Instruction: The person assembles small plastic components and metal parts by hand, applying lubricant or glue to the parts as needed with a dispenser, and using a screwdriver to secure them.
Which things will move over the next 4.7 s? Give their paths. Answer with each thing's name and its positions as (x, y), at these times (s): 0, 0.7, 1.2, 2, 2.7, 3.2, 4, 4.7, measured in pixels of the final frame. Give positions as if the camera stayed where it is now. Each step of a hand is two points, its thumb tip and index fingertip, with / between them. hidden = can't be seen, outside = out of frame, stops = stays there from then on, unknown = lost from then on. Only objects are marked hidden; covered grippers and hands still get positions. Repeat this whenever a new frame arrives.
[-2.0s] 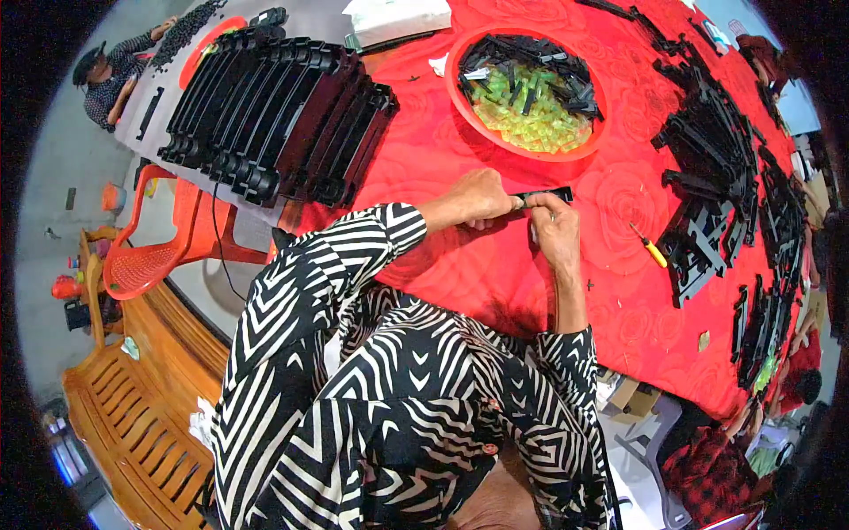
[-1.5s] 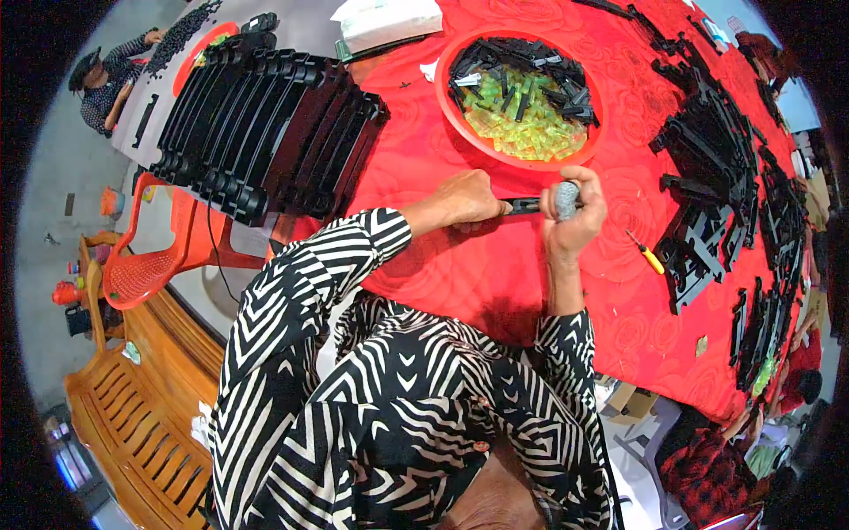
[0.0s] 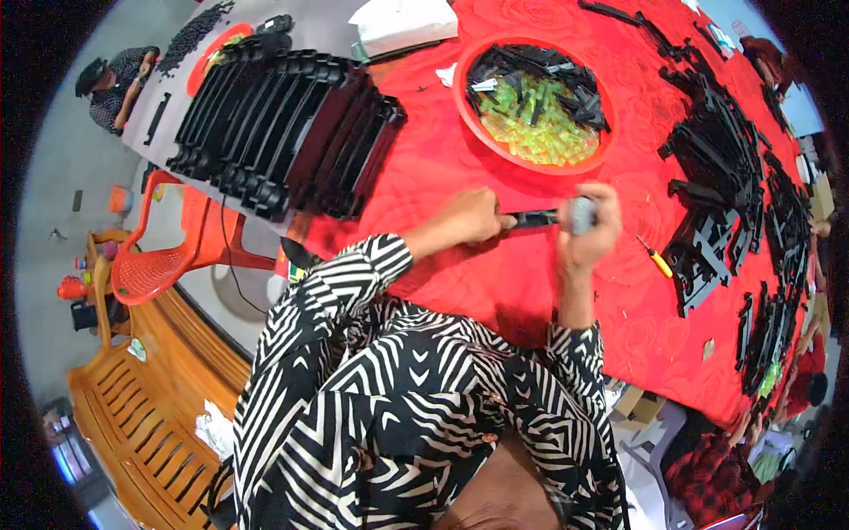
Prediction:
long black plastic housing: (512, 220) (458, 211) (258, 120) (243, 109) hidden hidden hidden hidden
screwdriver with gray wrapped handle: (581, 215) (544, 247) (524, 242) (524, 244) (552, 236) hidden hidden hidden
left hand: (510, 223)/(486, 228) (458, 253)/(434, 215) (269, 162)/(231, 144) (254, 116)/(228, 108) (256, 132)/(224, 122) (464, 261)/(456, 257) (436, 287)/(445, 278) (382, 297)/(393, 285)
right hand: (605, 197)/(584, 190) (556, 219)/(547, 224) (532, 215)/(525, 220) (531, 220)/(524, 220) (559, 219)/(557, 216) (672, 192)/(675, 191) (671, 174)/(668, 162) (674, 182)/(674, 169)

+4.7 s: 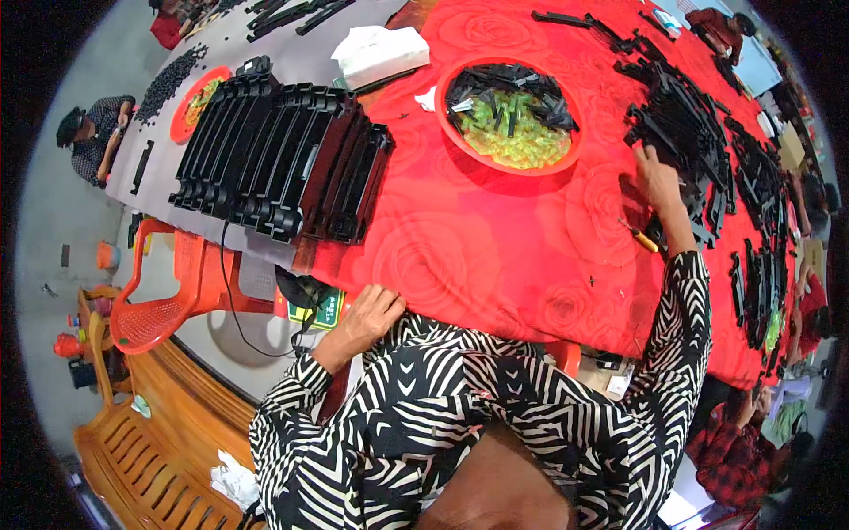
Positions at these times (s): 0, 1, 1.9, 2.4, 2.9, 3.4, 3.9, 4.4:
long black plastic housing: hidden (501, 214) (496, 245) (487, 270) (502, 212) (499, 220) (499, 221) (493, 215)
left hand: (394, 314)/(403, 301) (458, 229)/(457, 187) (442, 240)/(445, 230) (432, 268)/(436, 255) (454, 214)/(455, 192) (469, 225)/(468, 204) (471, 229)/(469, 207) (475, 221)/(469, 191)
right hand: (646, 167)/(644, 155) (557, 218)/(571, 221) (543, 264)/(553, 255) (540, 293)/(549, 278) (553, 233)/(561, 217) (587, 176)/(586, 169) (554, 151)/(555, 143) (551, 145)/(553, 136)

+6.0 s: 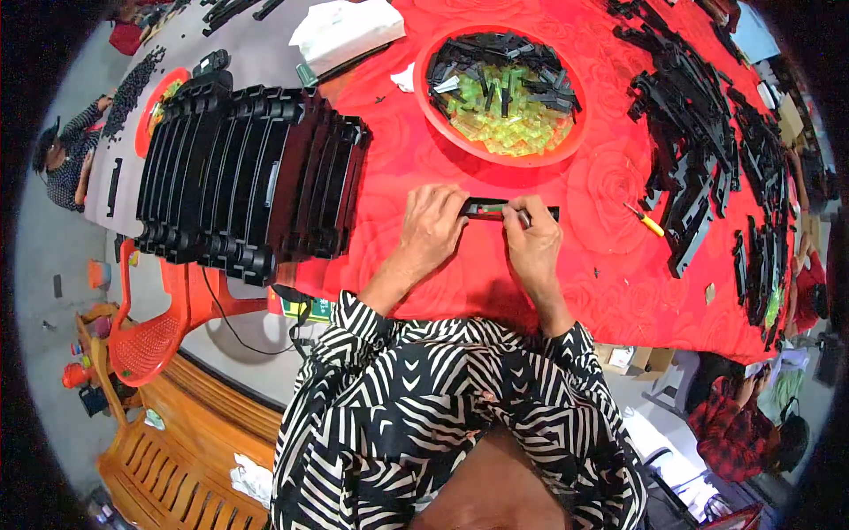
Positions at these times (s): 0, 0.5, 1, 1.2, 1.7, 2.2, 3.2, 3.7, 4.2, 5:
long black plastic housing: (488, 209) (491, 212) (493, 211) (493, 211) (489, 212) (487, 212) (485, 209) (484, 209) (485, 236) (477, 240)
screwdriver with gray wrapped handle: (523, 217) (520, 213) (572, 202) (546, 203) (525, 206) (513, 209) (501, 201) (492, 203) (598, 244) (582, 237)
small translucent yellow-green piece: (492, 208) (493, 216) hidden hidden hidden hidden hidden hidden (483, 236) hidden
left hand: (464, 222)/(467, 196) (472, 223)/(475, 204) (478, 226)/(482, 214) (479, 227)/(484, 214) (476, 226)/(482, 216) (473, 227)/(475, 218) (476, 220)/(470, 203) (476, 218)/(470, 199) (463, 244)/(461, 229) (465, 255)/(468, 246)
right hand: (510, 210)/(518, 207) (505, 220)/(511, 220) (604, 207)/(569, 200) (580, 185)/(541, 179) (546, 187)/(513, 188) (528, 188)/(503, 195) (517, 180)/(491, 190) (506, 180)/(486, 195) (629, 226)/(604, 228) (492, 263)/(488, 251)

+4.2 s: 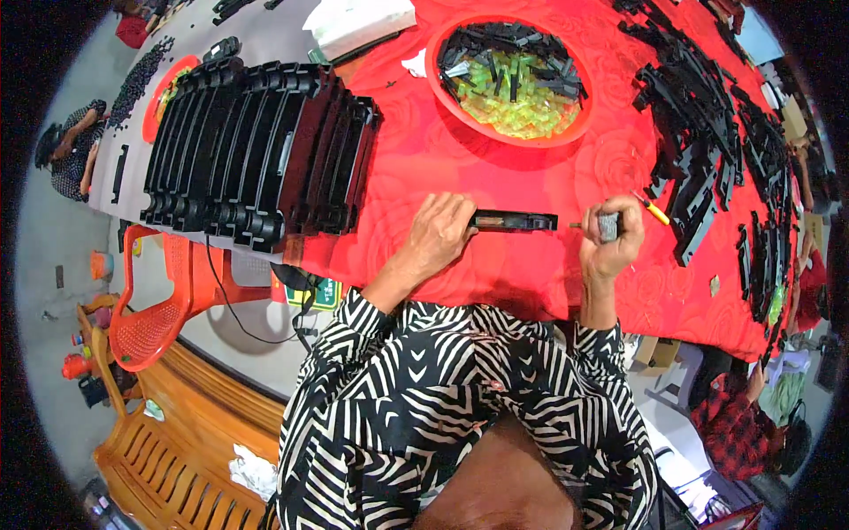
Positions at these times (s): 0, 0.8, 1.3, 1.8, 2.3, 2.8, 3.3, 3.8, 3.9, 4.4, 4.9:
long black plastic housing: (492, 220) (485, 224) (491, 219) (490, 204) (492, 204) (489, 200) (489, 200) (481, 203) (479, 204) (480, 203) (490, 204)
screwdriver with gray wrapped handle: (605, 227) (589, 222) (580, 219) (582, 115) (559, 84) (527, 213) (545, 248) (535, 200) (527, 197) (519, 197) (520, 204)
small black plastic insert: hidden hidden hidden hidden hidden (496, 223) (506, 251) (488, 204) (486, 205) (485, 206) (494, 207)
left hand: (470, 228)/(469, 212) (473, 239)/(475, 230) (483, 233)/(488, 223) (486, 216)/(487, 207) (488, 220)/(489, 207) (487, 209)/(491, 214) (489, 250)/(486, 247) (462, 219)/(457, 204) (462, 224)/(458, 207) (469, 226)/(465, 208) (485, 221)/(481, 209)
right hand: (635, 210)/(611, 211) (499, 248)/(495, 236) (579, 222)/(574, 209) (579, 116)/(578, 106) (553, 92)/(552, 83) (516, 232)/(505, 210) (523, 247)/(526, 242) (516, 194)/(524, 201) (506, 197)/(516, 202) (508, 199)/(518, 202) (510, 208)/(519, 206)

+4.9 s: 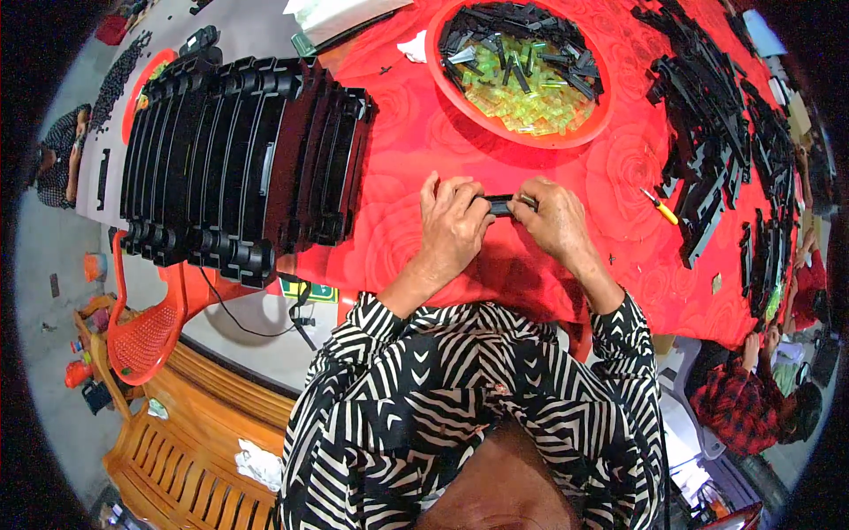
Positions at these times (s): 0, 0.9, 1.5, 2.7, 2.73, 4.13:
long black plastic housing: (496, 205) (502, 209) (504, 209) (508, 209) stops
screwdriver with gray wrapped handle: (527, 201) (516, 240) (529, 237) (536, 231) (536, 231) (545, 232)
left hand: (489, 219)/(485, 207) (491, 224)/(494, 211) (491, 220)/(493, 208) (498, 221)/(503, 208) stops
right hand: (516, 205)/(525, 203) (516, 233)/(512, 220) (521, 223)/(518, 211) (529, 228)/(520, 213) (529, 229)/(519, 213) (535, 230)/(528, 212)

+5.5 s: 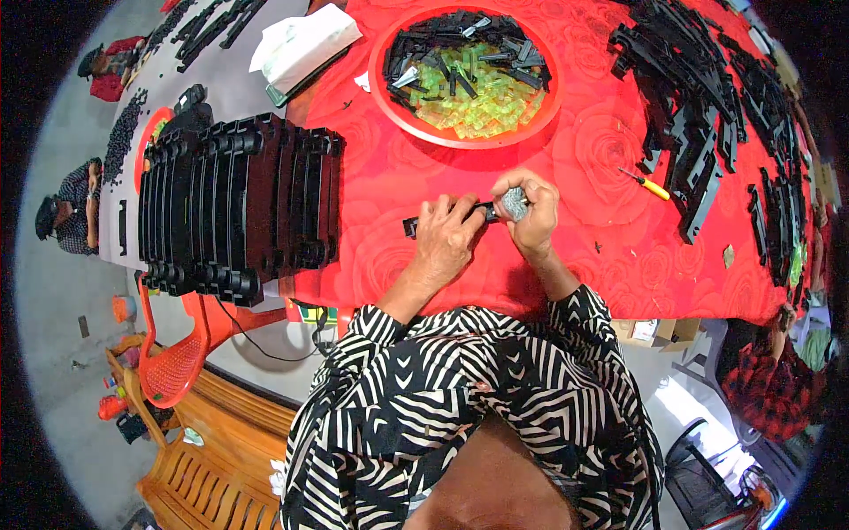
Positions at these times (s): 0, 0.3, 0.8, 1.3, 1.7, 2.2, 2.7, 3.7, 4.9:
long black plastic housing: (479, 215) (479, 215) (484, 211) (480, 214) (477, 214) (478, 212) (480, 212) (476, 233) (455, 196)
screwdriver with gray wrapped handle: (513, 203) (508, 209) (545, 202) (525, 207) (512, 204) (518, 199) (517, 198) (536, 175) (485, 216)
left hand: (478, 227)/(480, 213) (474, 227)/(481, 210) (478, 224)/(479, 213) (476, 227)/(474, 218) (474, 227)/(475, 216) (477, 226)/(475, 215) (475, 225)/(478, 214) (471, 242)/(474, 232) (452, 196)/(448, 185)
right hand: (530, 182)/(495, 191) (521, 188)/(492, 199) (565, 179)/(533, 188) (548, 184)/(513, 190) (531, 184)/(498, 191) (535, 176)/(503, 188) (534, 176)/(504, 187) (524, 209)/(519, 194) (462, 214)/(475, 216)

